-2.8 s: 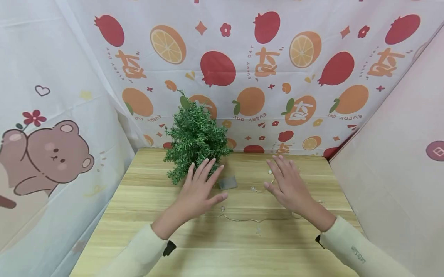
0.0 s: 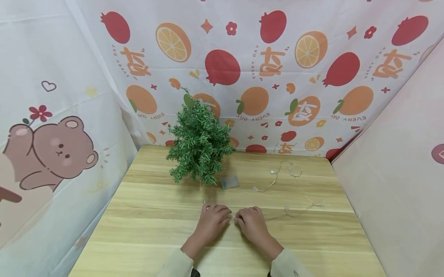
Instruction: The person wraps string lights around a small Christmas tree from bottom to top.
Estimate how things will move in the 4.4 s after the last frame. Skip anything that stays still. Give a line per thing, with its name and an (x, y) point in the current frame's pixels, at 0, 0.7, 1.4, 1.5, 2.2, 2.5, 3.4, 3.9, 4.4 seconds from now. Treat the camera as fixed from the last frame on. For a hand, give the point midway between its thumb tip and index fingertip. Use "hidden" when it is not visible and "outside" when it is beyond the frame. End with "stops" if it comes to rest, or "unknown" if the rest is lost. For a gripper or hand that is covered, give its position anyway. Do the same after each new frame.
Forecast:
string lights with star and ball bulbs: (287, 212) (274, 212) (282, 208) (284, 208) (255, 210) (252, 208) (251, 199) (242, 193) (237, 189)
left hand: (219, 217) (205, 215) (197, 216) (197, 216) (192, 212) (187, 208) (158, 185) (153, 179) (149, 168)
right hand: (224, 221) (223, 220) (235, 216) (237, 215) (243, 210) (244, 210) (242, 204) (233, 200) (225, 197)

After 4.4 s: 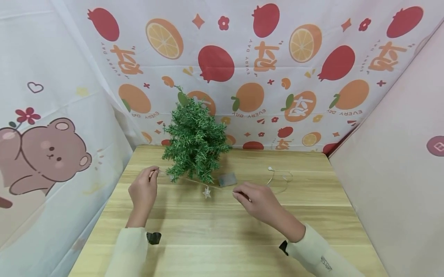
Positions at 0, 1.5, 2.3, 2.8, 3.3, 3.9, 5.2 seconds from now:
string lights with star and ball bulbs: (230, 191) (257, 165) (250, 164) (251, 168) (252, 171) (261, 174) (269, 170)
left hand: (145, 169) (163, 166) (215, 174) (237, 168) (237, 170) (236, 166) (231, 152)
right hand: (222, 197) (252, 169) (244, 167) (241, 170) (242, 175) (254, 180) (284, 184)

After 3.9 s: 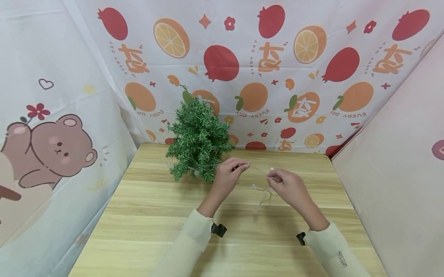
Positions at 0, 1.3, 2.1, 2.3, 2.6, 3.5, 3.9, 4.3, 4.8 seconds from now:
string lights with star and ball bulbs: (264, 174) (271, 169) (273, 170) (274, 171) (280, 174) (282, 179) (281, 179) (283, 177) (293, 153)
left hand: (238, 165) (234, 151) (235, 144) (234, 143) (233, 139) (236, 144) (239, 149) (251, 156) (280, 157)
right hand: (257, 179) (286, 184) (295, 189) (298, 190) (304, 187) (305, 176) (300, 174) (297, 169) (287, 160)

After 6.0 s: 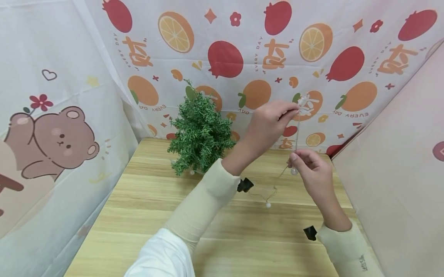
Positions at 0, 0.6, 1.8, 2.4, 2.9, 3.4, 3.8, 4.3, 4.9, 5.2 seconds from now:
string lights with star and ball bulbs: (297, 138) (283, 123) (258, 112) (250, 110) (239, 104) (230, 101) (210, 92) (186, 92) (177, 98) (177, 97)
left hand: (288, 112) (269, 94) (237, 65) (227, 70) (216, 63) (206, 63) (193, 60) (182, 65) (175, 80) (172, 68)
right hand: (280, 156) (274, 158) (260, 161) (253, 164) (251, 166) (241, 139) (215, 130) (169, 129) (156, 150) (157, 140)

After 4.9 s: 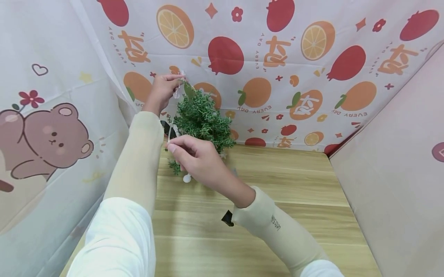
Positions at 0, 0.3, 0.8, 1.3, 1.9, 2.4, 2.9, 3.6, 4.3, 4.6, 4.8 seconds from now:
string lights with star and ball bulbs: (176, 95) (177, 95) (168, 102) (168, 126) (170, 137) (181, 146) (189, 155) (214, 163) (220, 163) (221, 162) (218, 156)
left hand: (173, 77) (171, 64) (164, 71) (158, 94) (155, 110) (156, 123) (156, 127) (196, 157) (206, 164) (205, 160) (202, 155)
right hand: (155, 150) (157, 140) (151, 149) (157, 168) (171, 179) (192, 178) (200, 173) (210, 167) (218, 169) (227, 170) (237, 170)

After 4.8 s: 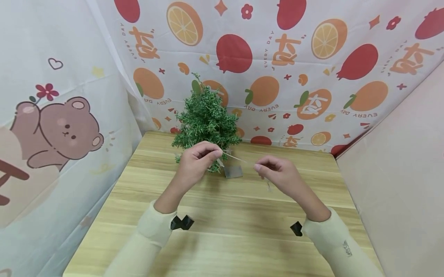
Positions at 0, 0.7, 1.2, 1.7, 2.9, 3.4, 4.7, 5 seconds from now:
string lights with star and ball bulbs: (225, 154) (242, 125) (255, 128) (261, 138) (257, 122) (248, 118) (216, 136) (216, 138)
left hand: (209, 153) (225, 120) (240, 127) (246, 131) (248, 113) (235, 89) (194, 55) (187, 57)
right hand: (244, 169) (258, 165) (267, 160) (277, 144) (258, 140) (250, 140) (203, 103) (193, 102)

